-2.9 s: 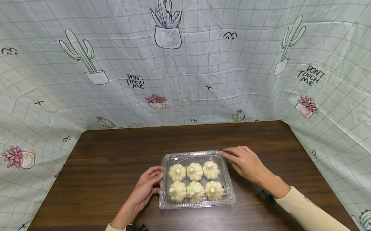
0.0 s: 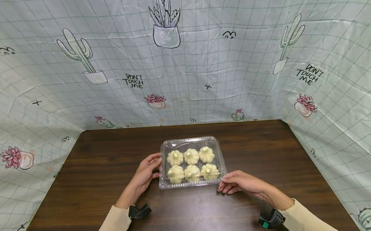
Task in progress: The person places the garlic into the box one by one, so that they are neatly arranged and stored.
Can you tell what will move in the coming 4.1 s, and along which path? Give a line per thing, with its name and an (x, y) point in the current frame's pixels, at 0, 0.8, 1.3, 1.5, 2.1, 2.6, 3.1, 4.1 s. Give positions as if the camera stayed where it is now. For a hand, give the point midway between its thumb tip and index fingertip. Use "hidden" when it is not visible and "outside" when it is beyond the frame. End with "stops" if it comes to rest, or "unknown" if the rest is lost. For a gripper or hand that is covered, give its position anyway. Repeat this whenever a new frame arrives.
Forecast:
left hand: (164, 157) (167, 184) (169, 187) stops

